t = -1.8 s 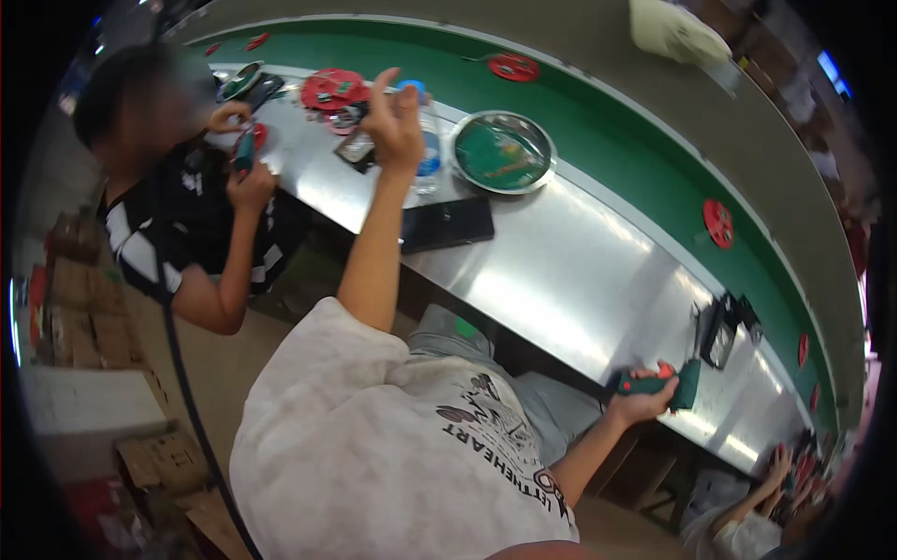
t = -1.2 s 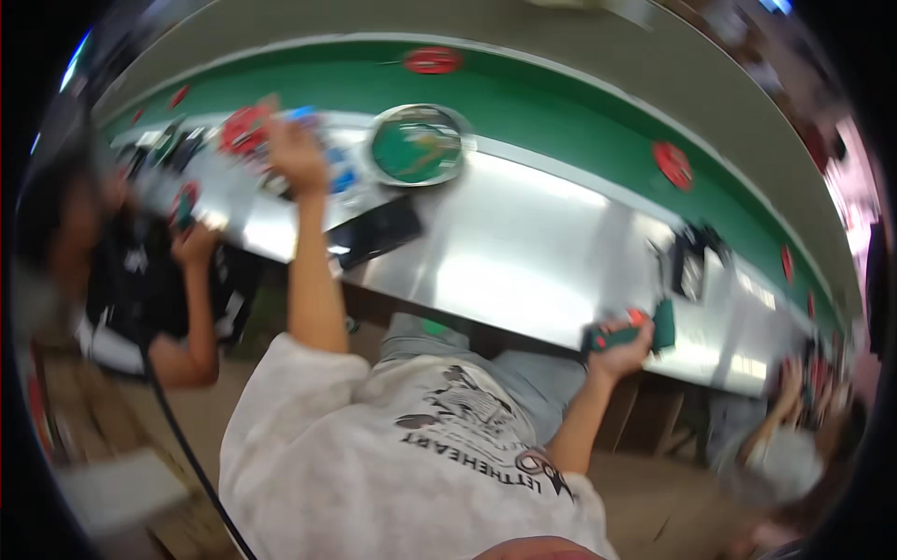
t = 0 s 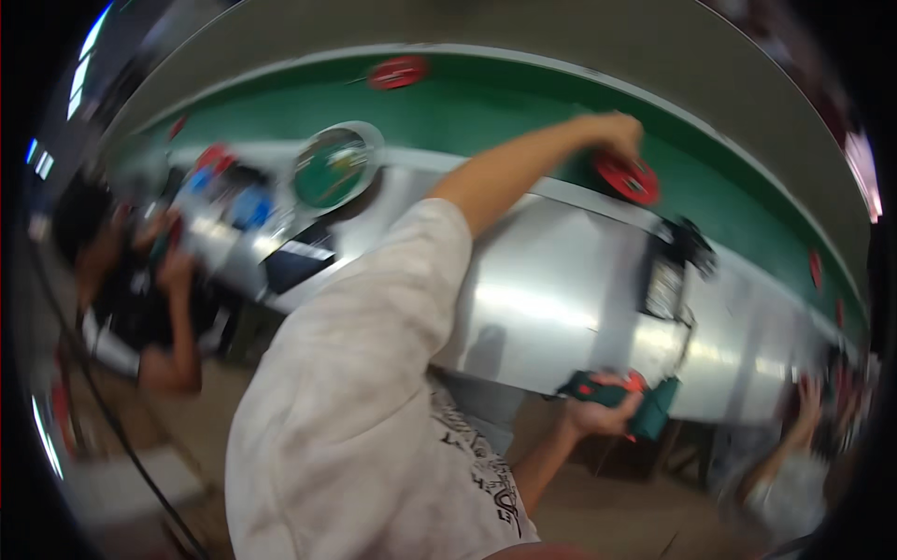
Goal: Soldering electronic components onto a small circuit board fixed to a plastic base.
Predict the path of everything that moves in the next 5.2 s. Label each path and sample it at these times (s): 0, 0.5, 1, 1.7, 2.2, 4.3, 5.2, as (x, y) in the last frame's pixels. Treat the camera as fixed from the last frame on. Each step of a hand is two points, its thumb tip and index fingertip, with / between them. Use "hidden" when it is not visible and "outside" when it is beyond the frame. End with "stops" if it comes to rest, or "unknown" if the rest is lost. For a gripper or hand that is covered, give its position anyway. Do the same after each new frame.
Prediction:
green soldering gun: (642, 402) (656, 392) (662, 402) (642, 389) (558, 370) (593, 350) (549, 365)
red round base with circuit board: (626, 175) (456, 270) (447, 269) stops
left hand: (631, 170)/(617, 158) (445, 243)/(459, 224) (376, 182)/(379, 174) (357, 199)/(367, 194) (453, 273)/(451, 272) (449, 276)/(443, 281) (451, 275)/(444, 281)
right hand: (641, 395)/(637, 375) (657, 381)/(648, 362) (666, 389)/(658, 367) (635, 382)/(634, 362) (528, 383)/(543, 346) (578, 358)/(582, 331) (523, 375)/(530, 347)

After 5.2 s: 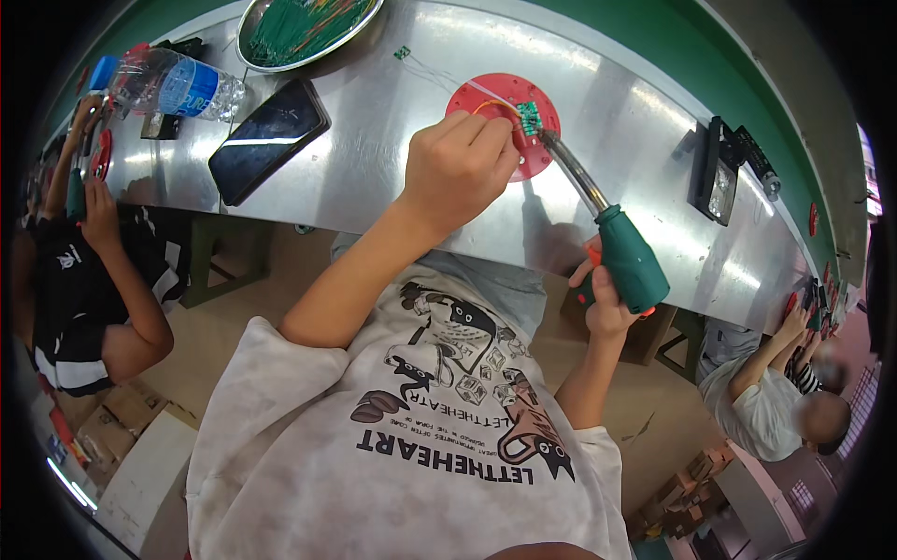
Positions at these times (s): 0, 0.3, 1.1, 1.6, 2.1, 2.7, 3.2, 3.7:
green soldering gun: (628, 258) (628, 247) (641, 241) (675, 251) (673, 247) (700, 303) (700, 311) (705, 291)
red round base with circuit board: (505, 126) (505, 126) (505, 126) (505, 126) (505, 126) outside outside outside
red round base with circuit board: (677, 11) (677, 11) (677, 11) (677, 11) (677, 11) (677, 11) (697, 39) (499, 108)
left hand: (506, 136)/(498, 144) (502, 137)/(502, 136) (501, 139)/(502, 138) (506, 141)/(500, 145) (500, 127)/(492, 119) outside (706, 36)/(693, 33) (495, 92)/(486, 73)
right hand: (596, 266)/(603, 233) (598, 258)/(603, 228) (618, 252)/(613, 220) (669, 255)/(648, 228) (669, 249)/(650, 224) (697, 305)/(689, 277) (696, 316)/(690, 288) (708, 291)/(692, 266)

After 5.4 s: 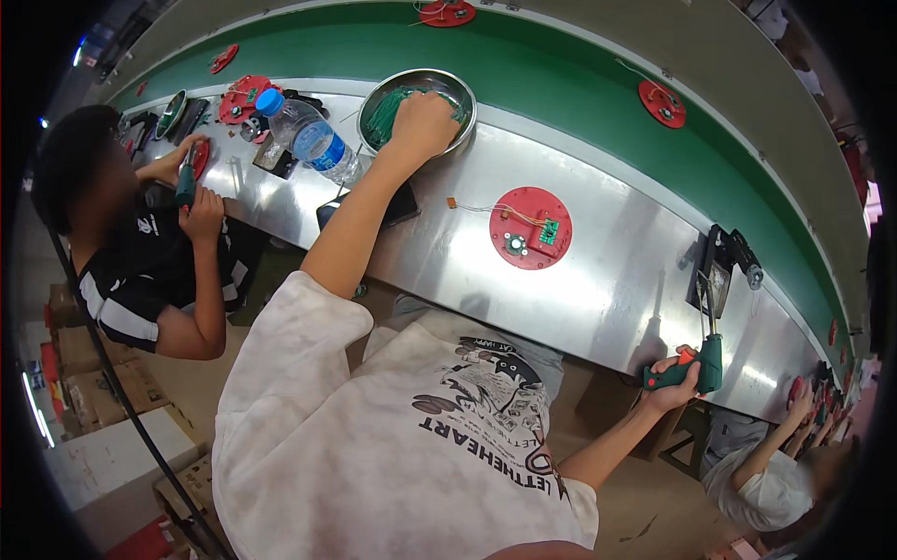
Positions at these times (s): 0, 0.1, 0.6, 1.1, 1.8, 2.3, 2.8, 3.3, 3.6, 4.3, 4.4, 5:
green soldering gun: (699, 364) (700, 365) (679, 355) (598, 329) (612, 335) (614, 338) (603, 334) (597, 330) (597, 330) (640, 347) (646, 345) (671, 360)
red round base with circuit board: (446, 13) (446, 13) hidden hidden hidden hidden hidden hidden hidden hidden hidden (613, 69)
left hand: (444, 119)/(438, 121) (433, 108)/(428, 109) (465, 140)/(469, 134) (526, 232)/(528, 225) (528, 232)/(531, 224) (526, 231)/(531, 224) (517, 229)/(532, 223) (525, 234)/(531, 228) (526, 234)/(531, 228) (525, 232)/(529, 228) (523, 234)/(530, 225) (626, 71)/(608, 56)
right hand: (699, 365)/(688, 350) (700, 362)/(689, 348) (666, 356)/(659, 334) (572, 338)/(579, 315) (585, 339)/(593, 313) (588, 342)/(599, 316) (576, 339)/(587, 312) (571, 337)/(577, 314) (572, 337)/(577, 315) (622, 344)/(628, 320) (631, 345)/(636, 320) (666, 359)/(659, 339)

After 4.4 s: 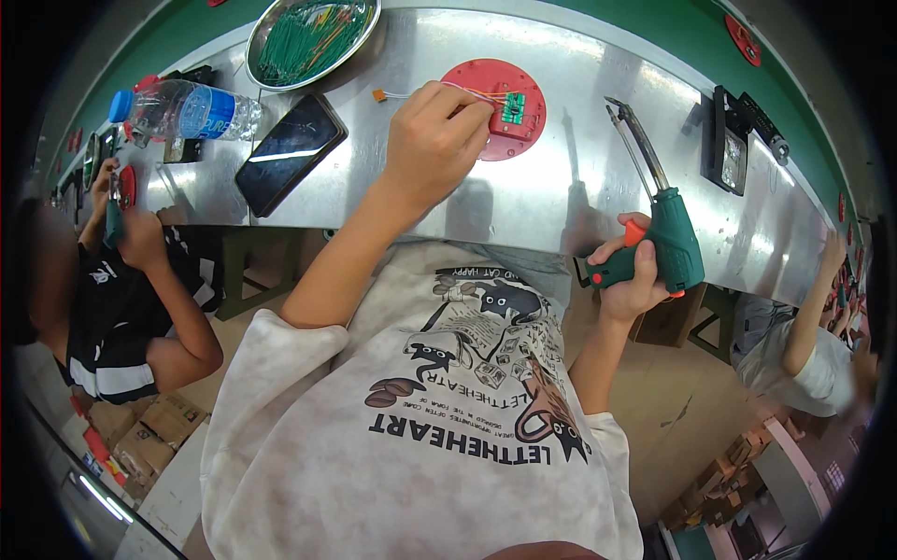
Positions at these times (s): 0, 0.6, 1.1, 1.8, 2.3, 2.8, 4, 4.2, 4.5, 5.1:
green soldering gun: (669, 241) (697, 254) (699, 243) (701, 248) (708, 249) (707, 241) (613, 233) (618, 232) (623, 230) (632, 242)
red round base with circuit board: hidden outside outside outside (493, 125) stops
left hand: (483, 124)/(488, 112) outside outside outside (420, 32)/(416, 27) (337, 28)/(335, 25) (484, 129)/(484, 122) stops
right hand: (650, 243)/(649, 209) (691, 254)/(678, 229) (689, 239)/(677, 216) (695, 243)/(682, 220) (707, 245)/(683, 219) (704, 237)/(681, 212) (580, 248)/(585, 216) (587, 245)/(590, 212) (592, 244)/(589, 217) (604, 249)/(608, 212)

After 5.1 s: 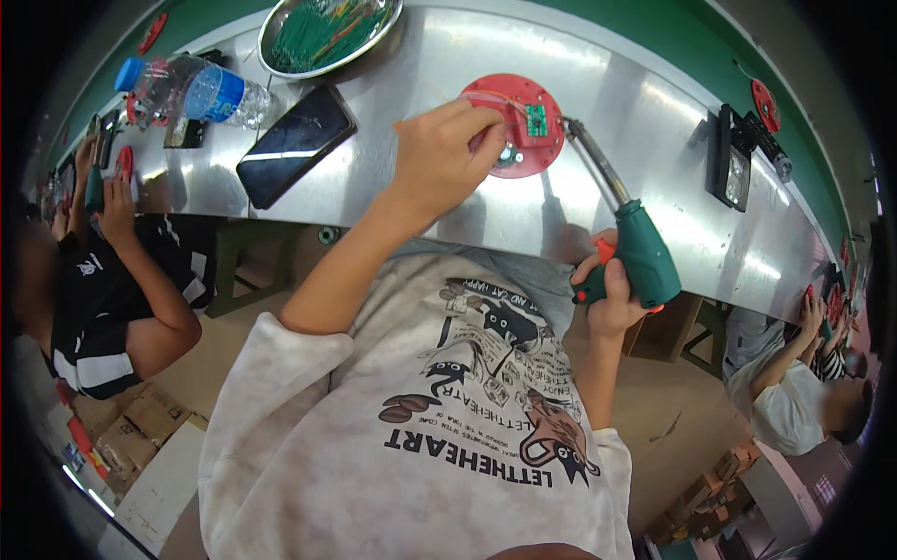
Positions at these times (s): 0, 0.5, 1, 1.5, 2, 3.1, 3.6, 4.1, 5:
green soldering gun: (641, 255) (616, 253) (607, 250) (621, 247) (712, 240) (704, 267) (715, 263) stops
red round base with circuit board: (512, 126) (512, 126) (512, 126) (512, 126) (525, 131) (737, 65) stops
red round base with circuit board: outside outside outside outside outside outside (515, 103) (498, 126) (498, 119)
left hand: (499, 132)/(500, 126) (497, 134)/(506, 121) (502, 142)/(509, 129) (504, 144)/(511, 131) (502, 141)/(510, 128) outside (487, 86)/(512, 81) (500, 95)/(517, 80) outside
right hand: (613, 261)/(617, 225) (586, 262)/(592, 233) (577, 260)/(579, 237) (590, 259)/(592, 228) (693, 241)/(676, 216) (699, 260)/(692, 243) (712, 255)/(698, 237) stops

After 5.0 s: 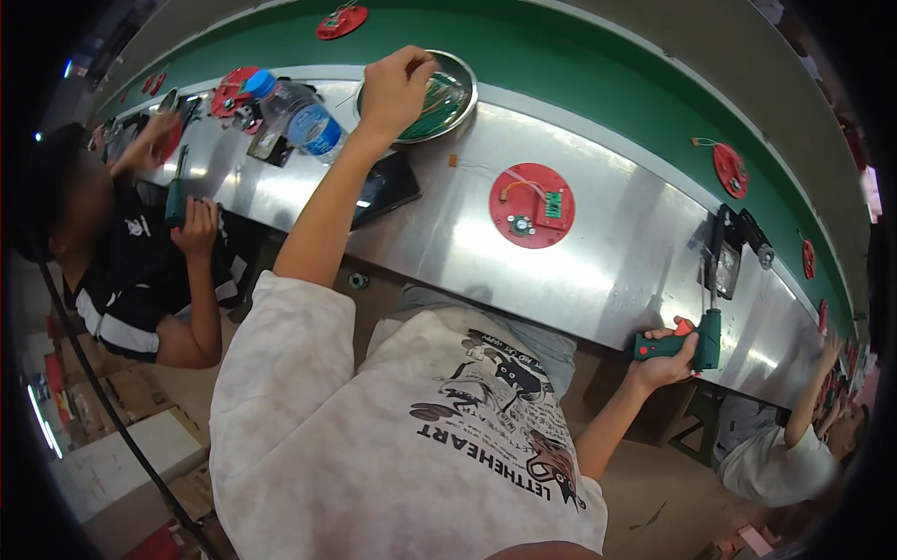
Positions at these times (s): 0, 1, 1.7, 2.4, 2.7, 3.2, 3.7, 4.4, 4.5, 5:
green soldering gun: (698, 342) (625, 301) (626, 295) (641, 297) (640, 300) (623, 297) (625, 293) (685, 311) (693, 322) (689, 323)
red round base with circuit board: (531, 206) (531, 206) (531, 206) (531, 206) (531, 206) (531, 206) (531, 206) (542, 200) (604, 166) (670, 96)
red round base with circuit board: (341, 21) (341, 21) (341, 21) (341, 21) (341, 21) (341, 21) (341, 21) (341, 21) (341, 21) (588, 111)
left hand: (437, 68)/(434, 66) (529, 207)/(528, 205) (528, 209)/(525, 211) (528, 206)/(527, 205) (500, 198)/(502, 196) (533, 213)/(530, 210) (532, 210)/(531, 211) (554, 212)/(558, 180) (601, 172)/(607, 128) (541, 105)/(558, 106)
right hand: (699, 336)/(683, 319) (599, 309)/(603, 282) (603, 305)/(604, 281) (619, 305)/(626, 277) (618, 308)/(624, 280) (598, 306)/(605, 280) (601, 303)/(603, 283) (685, 313)/(662, 293) (693, 320)/(669, 298) (693, 324)/(672, 302)

